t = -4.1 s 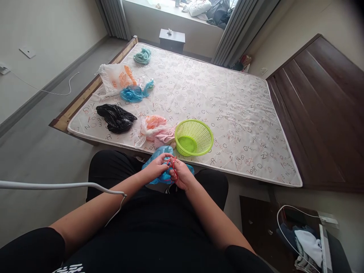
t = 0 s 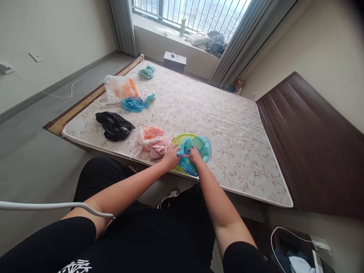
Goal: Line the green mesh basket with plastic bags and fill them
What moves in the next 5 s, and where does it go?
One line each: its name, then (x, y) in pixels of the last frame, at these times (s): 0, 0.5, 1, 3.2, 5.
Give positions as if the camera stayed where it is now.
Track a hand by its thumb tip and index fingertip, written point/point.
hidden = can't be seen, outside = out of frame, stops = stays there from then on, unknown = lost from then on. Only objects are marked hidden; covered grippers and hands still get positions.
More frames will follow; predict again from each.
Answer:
green mesh basket: (187, 149) (187, 149) (187, 149) (183, 169) hidden
blue plastic bag with red drawstring: (194, 154) (190, 151) (190, 159) (183, 170) hidden
left hand: (178, 156)/(181, 151) (166, 141)/(164, 142) (168, 150)/(167, 150) (172, 157)/(169, 160) (156, 173)/(157, 172)
right hand: (187, 151)/(188, 151) (214, 149)/(216, 149) (212, 165)/(214, 166) unknown

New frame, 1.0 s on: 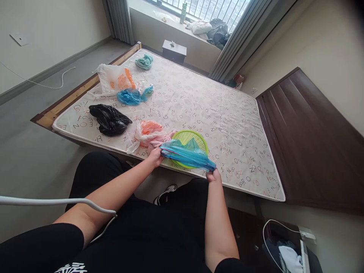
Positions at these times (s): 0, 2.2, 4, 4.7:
green mesh basket: (189, 148) (181, 166) hidden (187, 154)
blue plastic bag with red drawstring: (188, 155) (181, 166) hidden (188, 154)
left hand: (166, 146)/(165, 146) (170, 154)/(168, 156) (154, 169)/(155, 168) (156, 163)/(159, 163)

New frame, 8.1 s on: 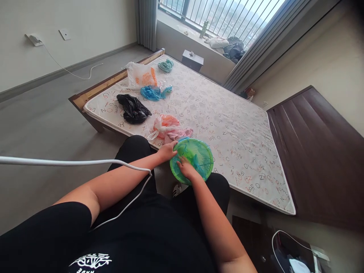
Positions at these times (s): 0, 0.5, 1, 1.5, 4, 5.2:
green mesh basket: (192, 161) (190, 169) (184, 170) (192, 164) (203, 146) (203, 146)
blue plastic bag with red drawstring: (193, 161) (189, 170) (183, 172) (192, 166) (201, 147) (201, 147)
black plastic bag: (134, 108) (134, 108) (134, 108) (134, 108) (135, 118) (174, 163)
left hand: (176, 151)/(179, 143) (178, 156)/(181, 148) (175, 156)/(179, 147) (179, 149)/(177, 140) (141, 119)/(139, 115) (175, 154)/(172, 157)
right hand: (177, 163)/(176, 159) (183, 165)/(183, 163) (196, 155)/(193, 153) (208, 165)/(208, 165) (211, 178)/(209, 176) (165, 175)/(171, 161)

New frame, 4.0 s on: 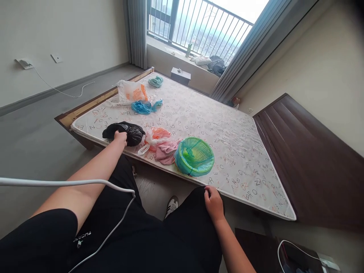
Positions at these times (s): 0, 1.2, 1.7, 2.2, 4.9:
black plastic bag: (126, 133) (165, 178) (161, 184) (157, 186) (167, 170)
left hand: (131, 134)/(129, 130) (167, 167)/(164, 171) (169, 173)/(169, 178) (171, 172)/(172, 171) unknown
right hand: (206, 190)/(204, 188) (157, 191)/(162, 176) (162, 186)/(160, 177) (154, 190)/(154, 182) (173, 159)/(169, 165)

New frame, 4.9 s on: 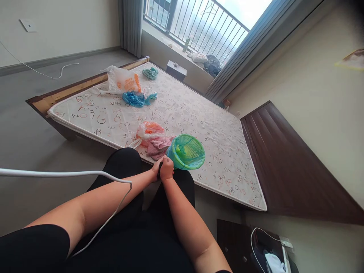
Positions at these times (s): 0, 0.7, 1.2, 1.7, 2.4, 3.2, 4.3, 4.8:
green mesh basket: (187, 152) (187, 152) (187, 152) (187, 152) (189, 160) (189, 167) (186, 161) (179, 157)
blue plastic bag with red drawstring: (185, 153) (185, 153) (185, 153) (185, 153) (189, 161) (188, 168) (185, 161) (178, 157)
black plastic bag: (160, 167) (165, 162) (187, 156) (172, 162) stops
right hand: (165, 155)/(161, 162) (172, 154)/(168, 161) (185, 154)/(192, 152) (197, 162)/(200, 161) (196, 169)/(196, 167) (201, 173)/(200, 171) (195, 172)/(194, 170) (186, 171)/(187, 167)

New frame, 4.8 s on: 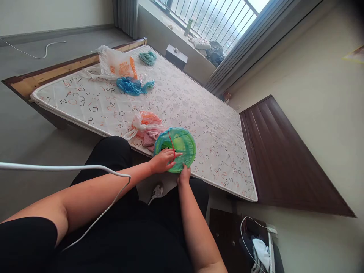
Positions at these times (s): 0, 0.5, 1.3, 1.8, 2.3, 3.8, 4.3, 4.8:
green mesh basket: (176, 149) (176, 150) (175, 151) (175, 150) (175, 151) (173, 150) (171, 143) (173, 145)
left hand: (175, 162)/(182, 155) (160, 146)/(164, 133) (161, 143)/(166, 136) (161, 143)/(165, 136) (160, 144)/(165, 137) (157, 143)/(162, 136) (153, 141)/(155, 133) (156, 142)/(159, 135)

